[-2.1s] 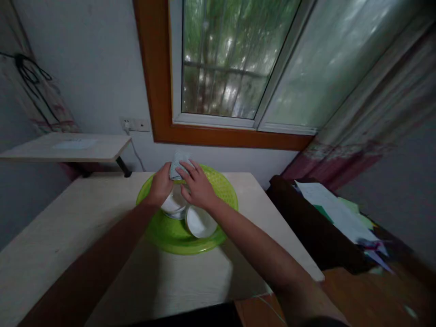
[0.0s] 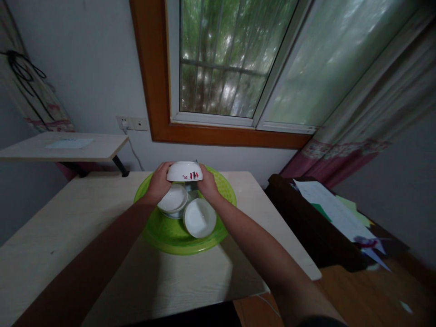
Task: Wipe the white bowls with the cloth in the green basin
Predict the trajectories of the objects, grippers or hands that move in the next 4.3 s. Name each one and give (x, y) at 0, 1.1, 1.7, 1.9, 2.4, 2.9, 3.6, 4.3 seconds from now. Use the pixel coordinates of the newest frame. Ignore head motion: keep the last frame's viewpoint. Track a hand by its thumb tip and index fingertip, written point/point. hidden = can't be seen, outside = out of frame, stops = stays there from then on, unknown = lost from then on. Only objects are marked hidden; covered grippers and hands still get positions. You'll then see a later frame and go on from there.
white bowl with red and black pattern: (184, 171) (170, 171) (179, 170) (178, 170) (176, 172) (177, 173) (174, 168) (188, 171)
pale blue-gray cloth: (194, 185) (178, 162) (197, 170) (196, 172) (189, 173) (191, 173) (190, 167) (198, 182)
left hand: (171, 177)/(176, 165) (169, 174)/(170, 167) (169, 176)/(171, 164) (166, 176)/(170, 165) (166, 176)/(170, 165) (167, 175)/(171, 166) (163, 173)/(167, 163) (176, 179)/(179, 162)
right hand: (197, 175)/(191, 168) (180, 185)/(174, 168) (189, 180)/(192, 163) (189, 181)/(188, 163) (185, 183)/(186, 166) (187, 184)/(186, 165) (188, 180)/(186, 160) (201, 175)/(197, 165)

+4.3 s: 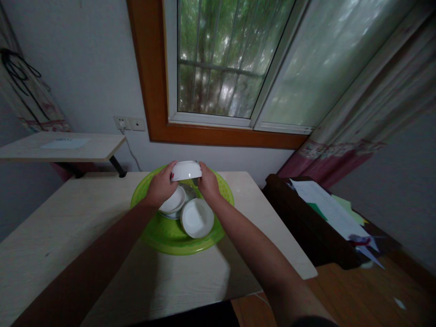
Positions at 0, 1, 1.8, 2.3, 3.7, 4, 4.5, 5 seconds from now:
white bowl with red and black pattern: (186, 171) (167, 170) (171, 168) (175, 166) (176, 171) (172, 170) (176, 168) (171, 170)
pale blue-gray cloth: (196, 183) (181, 160) (182, 162) (193, 170) (186, 164) (181, 162) (196, 173) (182, 161)
left hand: (174, 179)/(176, 162) (166, 176)/(169, 164) (164, 177)/(168, 165) (162, 175)/(166, 162) (167, 177)/(172, 166) (166, 176)/(170, 166) (165, 175)/(169, 162) (165, 176)/(169, 162)
right hand: (199, 175)/(195, 165) (176, 189)/(165, 175) (184, 184)/(175, 166) (188, 176)/(188, 161) (186, 182)/(183, 163) (183, 183)/(176, 165) (187, 178)/(189, 162) (181, 185)/(176, 167)

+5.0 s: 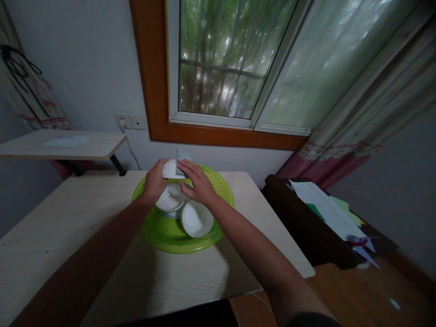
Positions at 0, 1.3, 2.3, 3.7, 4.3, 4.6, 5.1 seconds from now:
white bowl with red and black pattern: (172, 169) (173, 167) (186, 172) (180, 171) (174, 172) (176, 168) (168, 170)
pale blue-gray cloth: (183, 161) (190, 168) hidden (197, 173) (185, 161) (194, 171) (178, 160)
left hand: (165, 175)/(170, 162) (166, 172)/(167, 162) (174, 179)/(177, 162) (167, 176)/(173, 162) stops
right hand: (181, 184)/(177, 166) (187, 176)/(189, 172) (197, 174)/(193, 170) (191, 177)/(190, 168) (185, 181)/(178, 165) (189, 179)/(188, 162) (180, 188)/(170, 171)

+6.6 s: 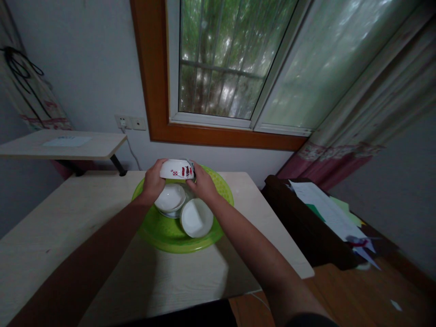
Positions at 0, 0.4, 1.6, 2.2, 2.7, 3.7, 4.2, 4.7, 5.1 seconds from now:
pale blue-gray cloth: (193, 172) (193, 186) (180, 160) (185, 163) (186, 166) (185, 164) (185, 163) (191, 179) (185, 170)
right hand: (188, 179)/(187, 164) (196, 174)/(192, 169) (177, 183)/(172, 168) (187, 175)/(184, 161) (191, 171)/(184, 164) (188, 174)/(182, 164) (187, 175)/(181, 166) (193, 169)/(186, 164) (186, 176)/(181, 165)

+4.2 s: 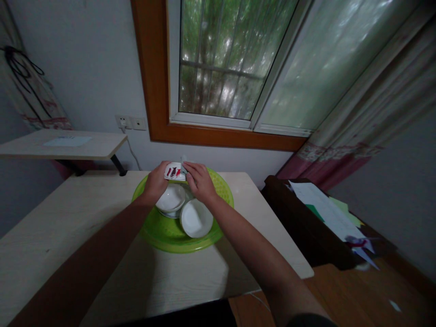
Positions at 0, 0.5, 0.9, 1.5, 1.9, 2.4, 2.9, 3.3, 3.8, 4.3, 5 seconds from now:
white bowl with red and black pattern: (175, 171) (175, 169) (175, 171) (178, 172) (173, 174) (179, 174) (180, 176) (181, 178) (182, 177) (183, 179) (174, 172)
pale blue-gray cloth: (185, 163) (191, 179) (185, 170) (191, 183) (181, 166) (191, 177) (191, 177) (191, 182) (193, 181) (196, 180) (184, 167)
right hand: (187, 175)/(181, 166) (193, 169)/(186, 164) (186, 176)/(182, 166) (194, 169)/(190, 168) (180, 181)/(173, 176) (192, 173)/(188, 171) (191, 173)/(188, 172) (189, 174)/(187, 174) (193, 174)/(191, 174) (194, 174)/(192, 175) (181, 182)/(178, 171)

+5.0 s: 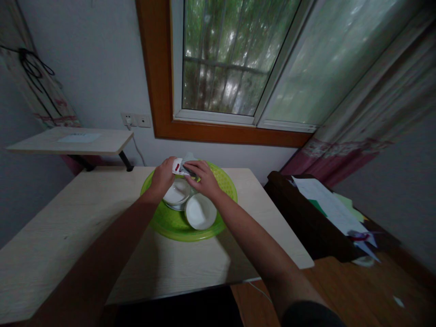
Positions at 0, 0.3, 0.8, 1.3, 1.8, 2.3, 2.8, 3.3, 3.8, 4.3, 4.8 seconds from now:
white bowl with red and black pattern: (178, 167) (180, 165) (187, 168) (192, 166) (189, 166) (183, 168) (187, 166) (185, 167) stops
pale blue-gray cloth: (189, 162) (194, 167) (196, 183) (198, 182) (198, 181) (192, 159) (200, 169) (194, 168) (199, 167) (200, 168) (192, 165)
right hand: (186, 176)/(183, 166) (190, 174)/(188, 158) (198, 173)/(195, 160) (202, 170)/(199, 161) (200, 170)/(197, 159) (191, 175)/(181, 163) (193, 174)/(196, 160) (191, 176)/(189, 159) (193, 173)/(194, 159) (196, 174)/(195, 160) (187, 173)/(190, 161)

